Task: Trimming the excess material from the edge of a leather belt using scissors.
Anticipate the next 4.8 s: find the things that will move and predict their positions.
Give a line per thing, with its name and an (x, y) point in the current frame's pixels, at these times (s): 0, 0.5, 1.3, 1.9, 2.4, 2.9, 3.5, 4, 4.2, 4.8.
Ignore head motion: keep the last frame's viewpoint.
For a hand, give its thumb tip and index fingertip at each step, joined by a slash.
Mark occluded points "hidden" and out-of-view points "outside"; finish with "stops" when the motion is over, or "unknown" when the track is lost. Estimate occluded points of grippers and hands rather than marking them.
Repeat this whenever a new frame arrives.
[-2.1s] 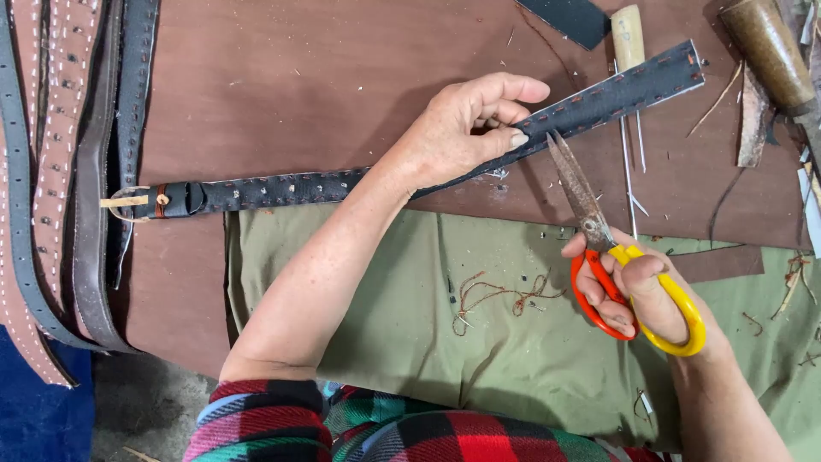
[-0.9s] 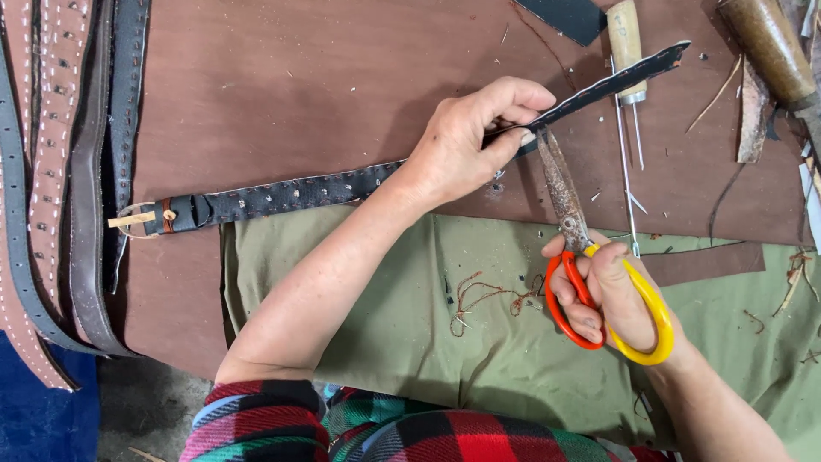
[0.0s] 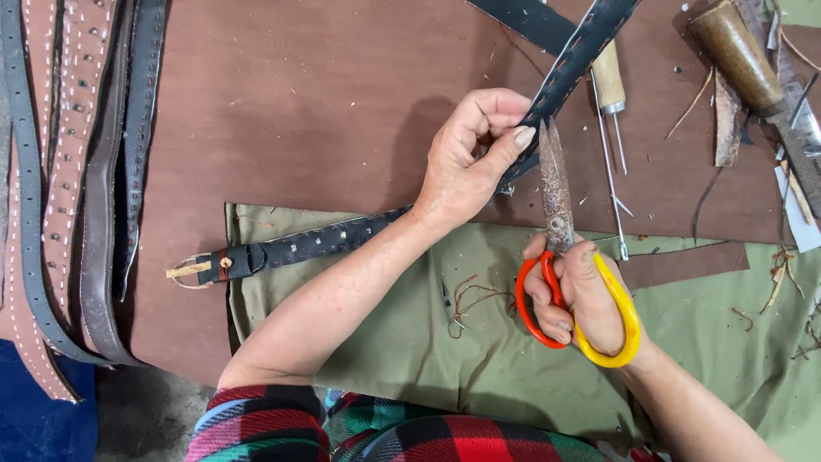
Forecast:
black leather belt with red stitching and buckle: (494, 190) (500, 188) (492, 185) (495, 184) (496, 182) (483, 149) (487, 159) (489, 158) (499, 200) (500, 199)
scissors with orange and yellow handles: (561, 234) (562, 233) (565, 227) (564, 227) (568, 226) (578, 226) (573, 232) stops
left hand: (529, 132)/(526, 104) (532, 135)/(529, 107) (531, 129)/(530, 93) (531, 124)/(531, 93) (536, 127)/(534, 91) (515, 132)/(535, 111) (528, 135)/(538, 108) (537, 139)/(542, 110) (536, 136)/(537, 101) (539, 138)/(541, 96)
right hand: (586, 241)/(526, 250) (593, 243)/(532, 260) (604, 238)/(532, 243) (615, 240)/(531, 255) (624, 236)/(533, 254) (601, 236)/(549, 259) (617, 235)/(541, 265) (571, 241)/(541, 256) (593, 242)/(536, 254) (576, 249)/(539, 254)

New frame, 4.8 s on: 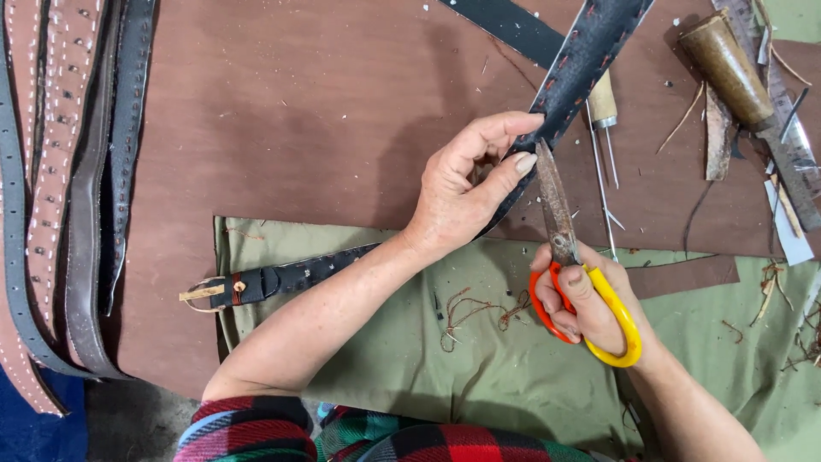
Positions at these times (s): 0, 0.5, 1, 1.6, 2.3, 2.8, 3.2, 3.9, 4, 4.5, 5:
black leather belt with red stitching and buckle: (494, 217) (495, 217) (491, 219) (478, 221) (476, 219) (469, 217) (464, 217) (461, 217) (461, 216) (459, 215) (453, 216)
scissors with orange and yellow handles: (563, 245) (568, 248) (581, 247) (595, 262) (587, 263) (583, 272) (580, 278) (577, 273) (575, 275) (568, 281) (565, 285)
left hand: (533, 157)/(534, 116) (533, 161)/(537, 114) (532, 162)/(540, 117) (526, 179)/(549, 145) (525, 174)/(550, 141) (517, 179)/(548, 154) (510, 185)/(542, 164) (500, 183)/(535, 162) (503, 186)/(534, 163) (504, 188)/(538, 170) (494, 195)/(523, 186)
right hand: (570, 266)/(533, 268) (573, 268)/(539, 275) (599, 264)/(549, 269) (614, 277)/(574, 300) (597, 275)/(562, 297) (585, 297)/(560, 305) (573, 310)/(559, 311) (600, 286)/(561, 310) (601, 294)/(557, 313) (559, 312)/(550, 314) (572, 309)/(547, 316)

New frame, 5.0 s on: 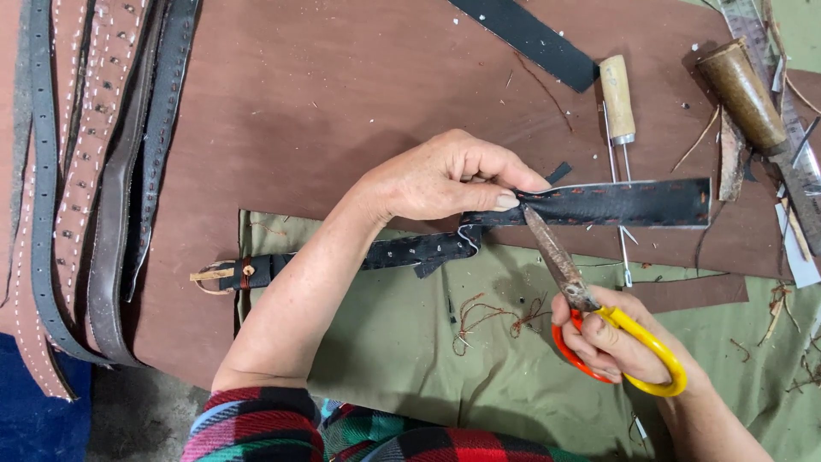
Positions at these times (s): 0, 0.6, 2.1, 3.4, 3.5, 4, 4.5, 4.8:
black leather belt with red stitching and buckle: (472, 221) (470, 221) (495, 215) (524, 227) stops
scissors with orange and yellow handles: (577, 294) (574, 286) (595, 275) (597, 262) (597, 263) (593, 257) stops
left hand: (514, 202)/(542, 194) (518, 194)/(548, 176) (543, 171)/(557, 161) (554, 180)/(562, 160) (558, 183)/(562, 163) (553, 185)/(555, 165) stops
right hand: (584, 317)/(558, 324) (603, 309)/(549, 318) (575, 311)/(574, 283) (559, 300)/(610, 265) (559, 299)/(610, 264) (556, 296)/(608, 252) (562, 293)/(607, 248) (567, 286)/(605, 249)

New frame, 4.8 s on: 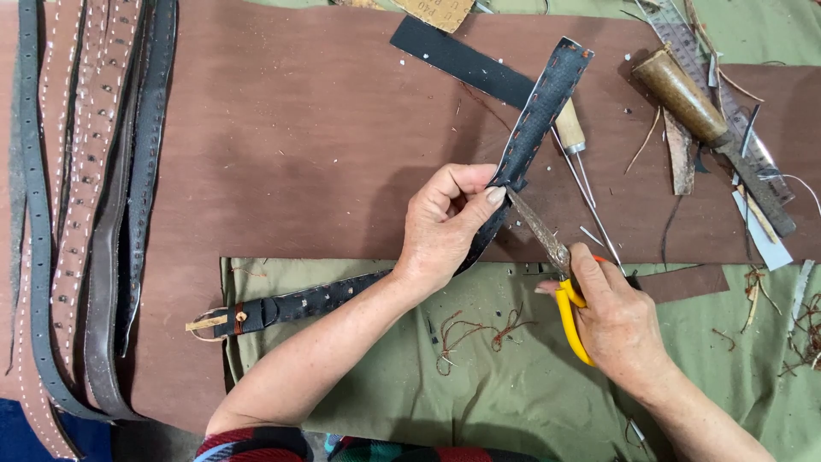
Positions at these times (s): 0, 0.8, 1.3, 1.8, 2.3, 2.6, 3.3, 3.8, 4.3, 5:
scissors with orange and yellow handles: (559, 258) (562, 260) (568, 266) (581, 273) (575, 273) (564, 272) (558, 271) (557, 273) (559, 274) (634, 226)
left hand: (499, 193)/(498, 177) (506, 187)/(496, 167) (491, 186)/(498, 171) (494, 186)/(502, 168) (501, 198)/(510, 177) (503, 199)/(509, 179) (507, 193)/(506, 172) (504, 200)/(507, 180) (505, 200)/(511, 181) (511, 201)/(513, 184)
right hand: (542, 289)/(571, 249) (561, 284)/(570, 259) (578, 260)/(547, 284) (668, 290)/(563, 316) (654, 280)/(564, 318) (630, 281)/(554, 316) (610, 284)/(540, 309) (607, 285)/(545, 316) (569, 296)/(547, 312) (672, 248)/(594, 241)

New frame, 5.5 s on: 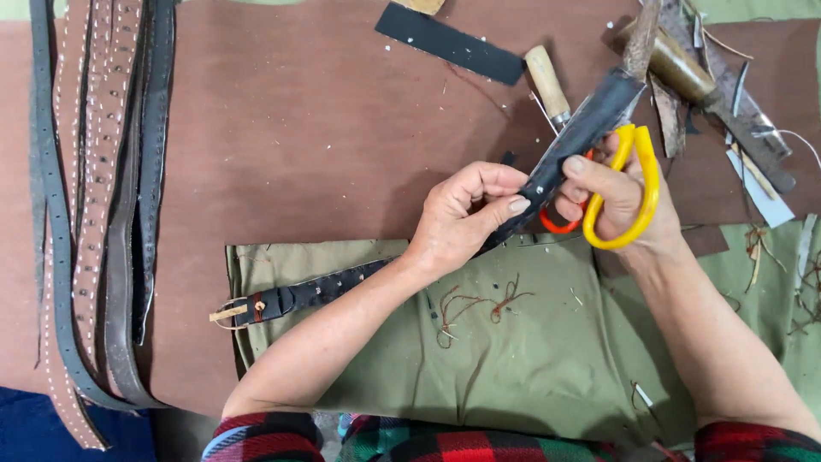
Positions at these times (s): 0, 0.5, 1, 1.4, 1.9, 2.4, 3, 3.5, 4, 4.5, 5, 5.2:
black leather belt with red stitching and buckle: (491, 241) (487, 225) (444, 209) (441, 206) (439, 204) (436, 203) (436, 200) (435, 199) (432, 201) (427, 203) (412, 206) (411, 204)
scissors with orange and yellow handles: (618, 122) (668, 112) (543, 206) (534, 206) (536, 204) (536, 201) (543, 201) (544, 201) (552, 209) (550, 203) (556, 215) (552, 215)
left hand: (522, 204)/(524, 185) (515, 196)/(519, 183) (454, 144)/(456, 131) (454, 143)/(456, 131) (454, 140)/(460, 128) (452, 138)/(461, 129) (452, 139)/(464, 129) (455, 142)/(464, 128) (457, 146)/(465, 132) (455, 150)/(466, 137) (451, 156)/(462, 153) (449, 157)/(461, 154)
right hand: (566, 164)/(605, 153) (608, 144)/(633, 110) (614, 208)/(526, 246) (594, 202)/(520, 250) (590, 205)/(521, 245) (593, 203)/(521, 242) (597, 202)/(532, 242) (586, 207)/(532, 237) (562, 227)/(538, 236) (583, 208)/(539, 244) (570, 233)/(547, 253) (570, 219)/(547, 256)

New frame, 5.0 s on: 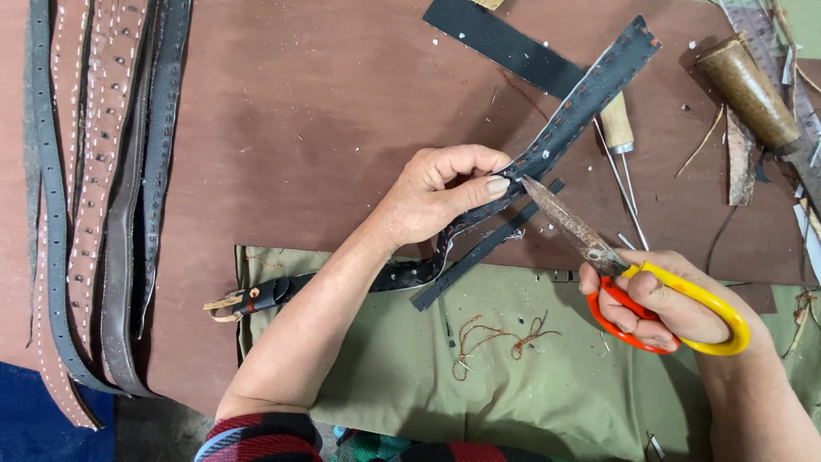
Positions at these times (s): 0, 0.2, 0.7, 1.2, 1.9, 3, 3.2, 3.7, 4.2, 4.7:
black leather belt with red stitching and buckle: (449, 234) (448, 232) (440, 229) (441, 224) (440, 224) (471, 233) (472, 232) (440, 232) (431, 230) (430, 232)
scissors with orange and yellow handles: (603, 257) (602, 260) (592, 272) (587, 268) (582, 279) (590, 262) (588, 263) (612, 255) (609, 235) (600, 240)
left hand: (501, 185)/(513, 181) (500, 187)/(513, 182) (491, 200)/(504, 199) (491, 192)/(503, 191) (487, 197)/(501, 196) (510, 170)/(516, 155) (508, 170)/(517, 153) (505, 180)/(522, 175) (493, 184)/(503, 185) (491, 186)/(505, 181)
right hand: (617, 280)/(587, 297) (627, 273)/(586, 300) (616, 293)/(584, 313) (602, 285)/(570, 303) (597, 304)/(567, 314) (658, 306)/(560, 286) (654, 304)/(559, 289) (588, 303)/(607, 245) (618, 270)/(617, 215) (601, 273)/(610, 219)

